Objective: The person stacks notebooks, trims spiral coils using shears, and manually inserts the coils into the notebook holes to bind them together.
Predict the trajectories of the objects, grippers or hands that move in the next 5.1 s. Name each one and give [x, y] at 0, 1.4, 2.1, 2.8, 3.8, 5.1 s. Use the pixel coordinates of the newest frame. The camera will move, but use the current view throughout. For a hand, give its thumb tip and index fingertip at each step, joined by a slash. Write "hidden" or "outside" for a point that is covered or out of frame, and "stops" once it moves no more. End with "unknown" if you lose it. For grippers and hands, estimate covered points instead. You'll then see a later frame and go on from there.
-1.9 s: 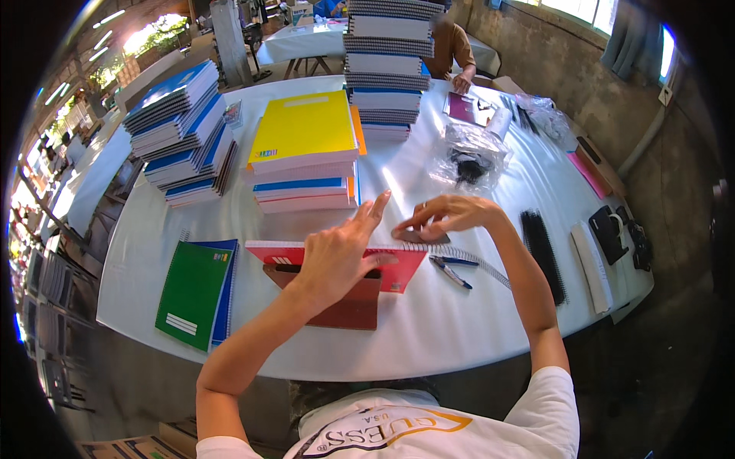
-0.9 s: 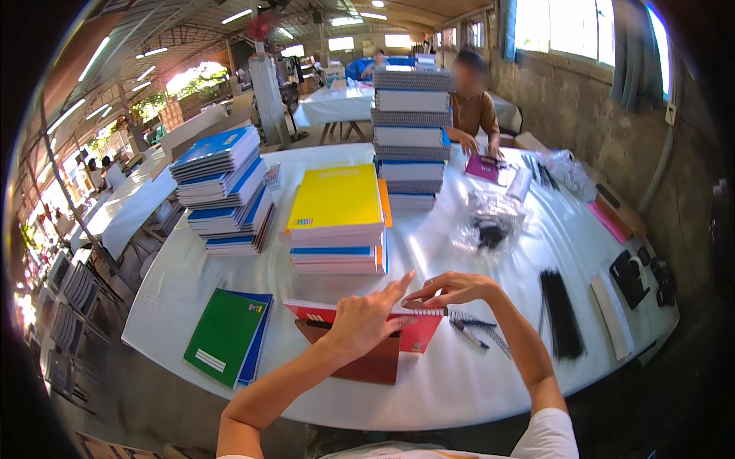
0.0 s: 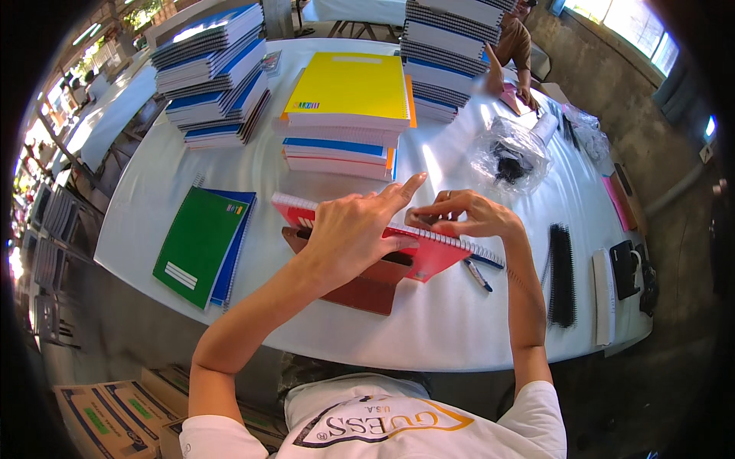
red notebook: [379, 241] [312, 231] [223, 227] [236, 236] [229, 237] [354, 264]
small brown pad: [427, 220] [393, 209] [385, 203] [368, 188] [427, 192] [476, 204]
blue-handled shears: [477, 269] [477, 269] [477, 269] [477, 269] [477, 269] [384, 331]
black spiral coil: [465, 244] [440, 240] [440, 238] [409, 232] [370, 204] [415, 268]
left hand: [402, 244]/[423, 175] [362, 233]/[373, 167] [339, 216]/[293, 128] [317, 213]/[292, 160] [309, 185]/[330, 162] [376, 300]/[403, 270]
right hand: [448, 231]/[425, 220] [397, 215]/[383, 205] [383, 203]/[375, 195] [359, 188]/[353, 184] [417, 191]/[418, 182] [381, 341]/[390, 317]

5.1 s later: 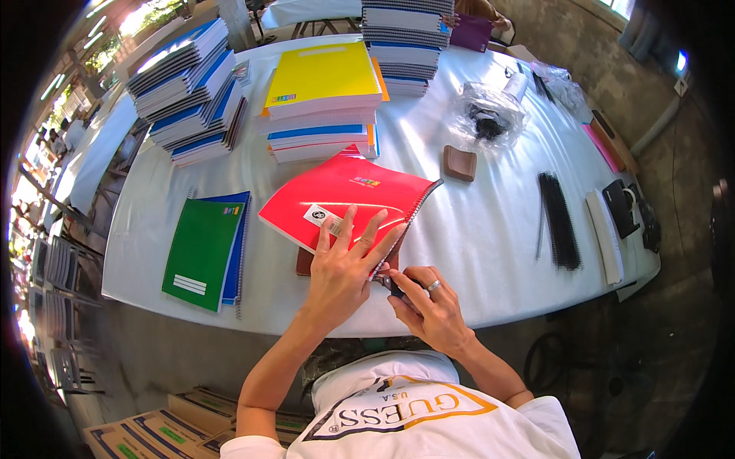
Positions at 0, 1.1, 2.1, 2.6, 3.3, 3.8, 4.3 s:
red notebook: [345, 204] [129, 220] [221, 245] [203, 243] stops
yellow notebook: [324, 75] [324, 75] [324, 75] [324, 75] [325, 69] [324, 66] [306, 57]
blue-handled shears: [390, 283] [470, 221] [473, 226] stops
black spiral coil: [409, 224] [121, 180] [184, 244] hidden hidden hidden hidden
left hand: [379, 263]/[398, 226] [102, 206]/[102, 162] [220, 244]/[211, 211] [342, 117]/[345, 86] [332, 108]/[339, 88] [335, 98]/[347, 82] [318, 89]/[308, 44]
right hand: [391, 301]/[394, 272] [469, 214]/[475, 200] [287, 296]/[280, 280] [376, 309]/[365, 297] [401, 165]/[390, 178] [359, 121]/[350, 133] [305, 59]/[330, 60]

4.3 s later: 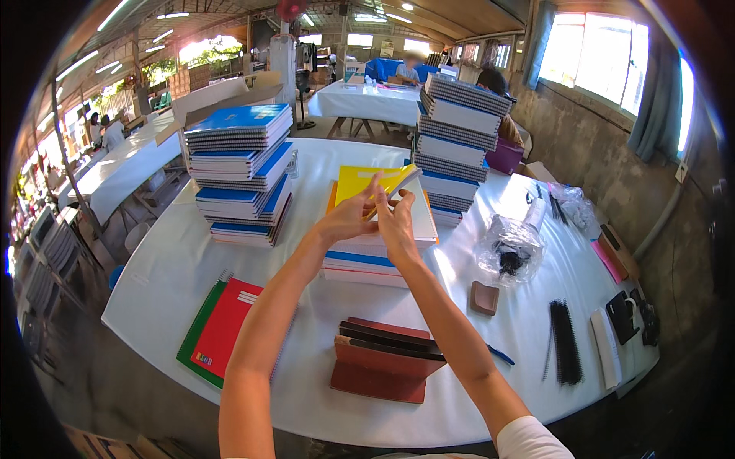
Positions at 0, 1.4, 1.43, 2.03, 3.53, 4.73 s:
yellow notebook: [374, 184] [448, 319] [449, 319] [401, 333] [417, 341] [410, 345]
black spiral coil: [548, 353] [548, 353] [548, 353] [548, 353] [522, 337] [520, 335]
left hand: [381, 221]/[378, 171] [395, 315]/[395, 282] [397, 315]/[397, 284] [361, 353]/[340, 311] [463, 342]/[470, 317] [468, 349]/[467, 329]
right hand: [376, 188]/[393, 190] [466, 354]/[471, 351] [466, 355]/[471, 352] [421, 371]/[452, 335] [498, 337]/[493, 328] [491, 348]/[486, 338]

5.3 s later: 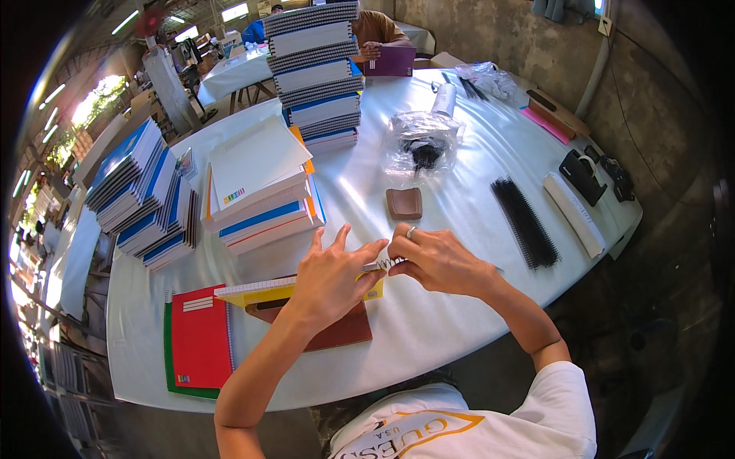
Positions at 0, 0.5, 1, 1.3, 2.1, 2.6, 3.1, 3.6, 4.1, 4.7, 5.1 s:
small brown pad: [404, 203] [404, 203] [411, 205] [380, 247] [375, 244] [387, 227] [392, 237] [390, 241] [377, 249] [351, 248] [332, 256]
black spiral coil: [431, 260] [439, 267] [437, 273] [410, 253] [400, 250] [392, 247] [407, 253] [407, 257] [396, 261] [389, 258] [396, 256]
left hand: [376, 269]/[383, 235] [381, 282]/[385, 254] [384, 297]/[388, 243] [366, 275]/[349, 207] [362, 276]/[344, 217] [359, 270]/[348, 221] [362, 277]/[346, 212] [360, 280]/[337, 213] [351, 280]/[329, 219] [339, 282]/[319, 219] [327, 282]/[306, 221]
right hand: [391, 270]/[395, 255] [392, 282]/[396, 264] [411, 226]/[402, 209] [393, 242]/[372, 238] [390, 245]/[374, 245] [417, 221]/[393, 231] [405, 231]/[386, 238] [383, 250]/[369, 250] [385, 250]/[359, 251] [368, 251]/[345, 253] [349, 251]/[336, 250]

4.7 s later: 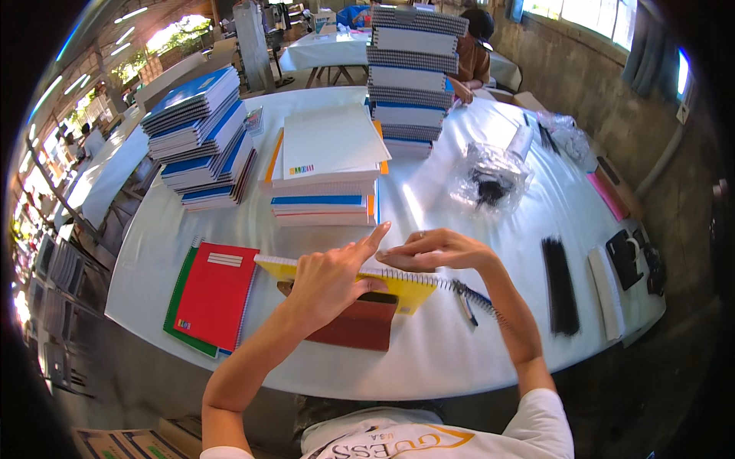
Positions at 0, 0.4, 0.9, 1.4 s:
small brown pad: [404, 259] [382, 260] [372, 255] [373, 247]
black spiral coil: [439, 282] [444, 282] [436, 272] [423, 281]
left hand: [382, 288]/[386, 222] [369, 285]/[372, 219] [356, 281]/[360, 218] [336, 282]/[339, 216]
right hand: [421, 269]/[396, 262] [402, 262]/[387, 255] [398, 257]/[373, 255] [377, 248]/[361, 242]

